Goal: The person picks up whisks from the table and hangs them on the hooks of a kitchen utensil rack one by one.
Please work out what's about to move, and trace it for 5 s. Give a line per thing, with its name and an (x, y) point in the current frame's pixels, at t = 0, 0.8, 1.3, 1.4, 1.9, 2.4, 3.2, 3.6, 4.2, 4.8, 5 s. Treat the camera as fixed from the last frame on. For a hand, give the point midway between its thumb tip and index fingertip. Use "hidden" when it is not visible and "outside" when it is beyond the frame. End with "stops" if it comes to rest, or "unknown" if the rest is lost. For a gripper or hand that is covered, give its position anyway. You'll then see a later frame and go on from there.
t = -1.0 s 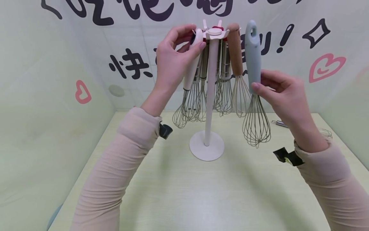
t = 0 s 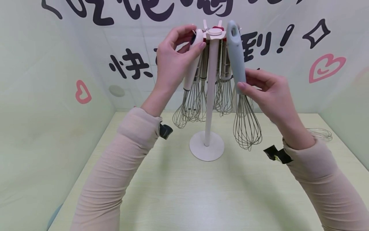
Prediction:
light blue-handled whisk: (240, 88) (234, 87) (230, 90) (228, 90) (223, 88) (222, 88) (218, 85) stops
right hand: (232, 79) (226, 79) (222, 82) (222, 82) (217, 83) (216, 84) (224, 82) (243, 77) (267, 81) (280, 93) (282, 96)

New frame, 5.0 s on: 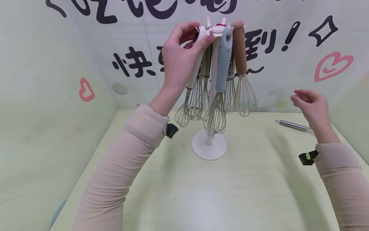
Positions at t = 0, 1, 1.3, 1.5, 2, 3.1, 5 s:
left hand: (201, 32) (201, 32) (201, 33) (201, 33) (203, 33) (201, 32) (194, 27)
right hand: (286, 95) (295, 107) unknown

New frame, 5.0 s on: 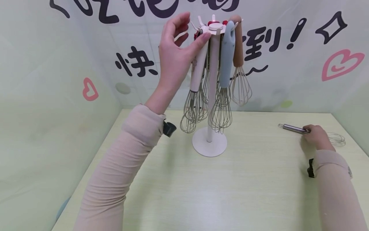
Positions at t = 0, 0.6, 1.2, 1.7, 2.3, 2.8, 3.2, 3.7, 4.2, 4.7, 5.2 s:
small steel whisk: hidden (309, 136) (306, 135) (302, 130) (295, 123) (292, 118) (290, 113) (287, 108) (276, 100) (270, 94) (264, 87)
left hand: (194, 26) (195, 27) (197, 28) (196, 28) (195, 27) (196, 27) (197, 28) (195, 29) (196, 28) (198, 28) (201, 27)

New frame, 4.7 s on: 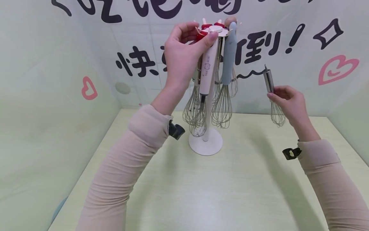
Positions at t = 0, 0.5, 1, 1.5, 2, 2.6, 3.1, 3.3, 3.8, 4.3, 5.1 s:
small steel whisk: (273, 96) (268, 89) (265, 80) (263, 73) (258, 70) (252, 70) (250, 72) (248, 74) (243, 76) (235, 78) hidden
right hand: (263, 92) (259, 86) (256, 78) (254, 71) (249, 69) (244, 69) (241, 70) (239, 71) (234, 73) (225, 76) unknown

